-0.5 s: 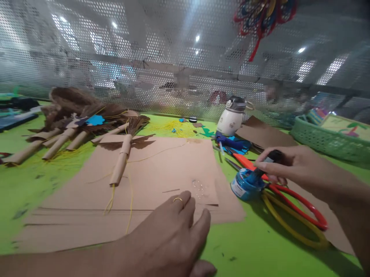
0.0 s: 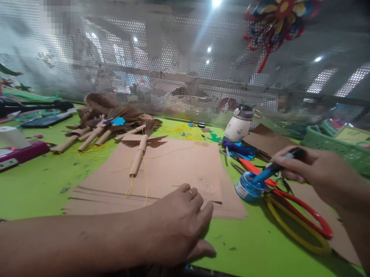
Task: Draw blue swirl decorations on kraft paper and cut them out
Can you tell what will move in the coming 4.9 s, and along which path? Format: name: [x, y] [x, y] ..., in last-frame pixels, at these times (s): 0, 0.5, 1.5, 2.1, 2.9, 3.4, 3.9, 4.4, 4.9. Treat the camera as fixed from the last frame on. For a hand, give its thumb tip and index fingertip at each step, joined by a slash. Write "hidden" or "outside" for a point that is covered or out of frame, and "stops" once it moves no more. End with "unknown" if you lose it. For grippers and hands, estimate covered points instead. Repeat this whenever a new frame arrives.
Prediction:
black pen with blue paint-covered tip: [277, 165] [242, 165] [226, 174] [223, 176] [223, 177] [224, 176] [225, 177] [225, 180] [224, 180]
left hand: [214, 254]/[204, 218] [203, 249]/[203, 210] [205, 245]/[204, 214] [211, 236]/[207, 210] [213, 247]/[206, 214] [212, 246]/[205, 214] [211, 249]/[205, 218] [211, 245]/[204, 215] [214, 243]/[206, 214]
right hand: [274, 156]/[280, 167] [238, 160]/[240, 164] [224, 171]/[224, 173] [220, 176]/[221, 177] [221, 176]/[221, 177] [222, 176]/[222, 176] [223, 177]/[222, 176] [223, 181]/[220, 180] [221, 181]/[217, 182]

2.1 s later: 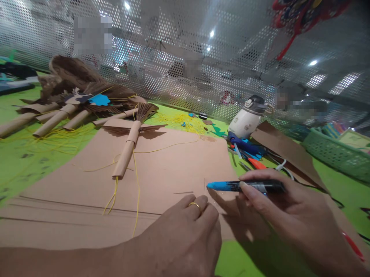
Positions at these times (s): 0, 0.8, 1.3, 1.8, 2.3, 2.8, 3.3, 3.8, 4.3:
black pen with blue paint-covered tip: [246, 186] [246, 187] [246, 186] [249, 187] [250, 192] [248, 192] [249, 191] [250, 190] [254, 194]
left hand: [227, 267]/[218, 226] outside/[215, 229] outside/[213, 230] outside/[212, 233] outside/[212, 231] outside/[215, 230] [224, 275]/[211, 230] [224, 269]/[212, 228] [226, 273]/[211, 232]
right hand: [243, 186]/[241, 186] [243, 186]/[241, 186] [244, 185]/[241, 184] [246, 187]/[243, 185] [246, 193]/[241, 191] [242, 193]/[237, 193] [247, 193]/[241, 191] stops

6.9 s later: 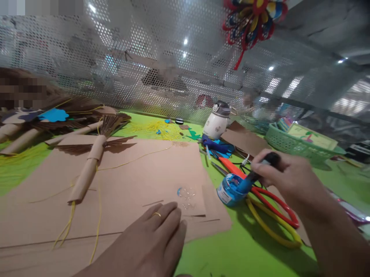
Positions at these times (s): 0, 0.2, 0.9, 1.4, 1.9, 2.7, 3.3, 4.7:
black pen with blue paint-covered tip: [258, 172] [248, 172] [244, 170] hidden hidden [211, 191] [211, 190] [214, 195]
left hand: [191, 276]/[185, 229] [190, 276]/[186, 227] [190, 276]/[185, 227] [189, 273]/[186, 228] [197, 275]/[186, 235] [198, 274]/[187, 237] [195, 266]/[187, 233] [196, 272]/[185, 238]
right hand: [247, 166]/[250, 173] [237, 172]/[238, 178] [237, 171]/[235, 174] unknown

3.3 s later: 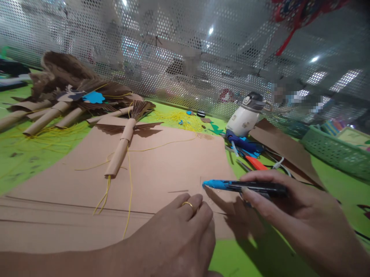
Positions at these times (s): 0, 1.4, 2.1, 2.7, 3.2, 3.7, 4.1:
black pen with blue paint-covered tip: [245, 187] [249, 192] [254, 192] [252, 193] [250, 194] [251, 193] [253, 192]
left hand: [221, 262]/[211, 226] [222, 269]/[208, 230] [222, 273]/[208, 231] [216, 262]/[208, 229] [212, 260]/[208, 229] [209, 259]/[207, 230] [209, 254]/[209, 224]
right hand: [244, 191]/[238, 185] [249, 195]/[240, 192] [255, 194]/[249, 191] [253, 194]/[245, 192] [249, 196]/[242, 192] [252, 196]/[244, 194] [256, 192]/[248, 192]

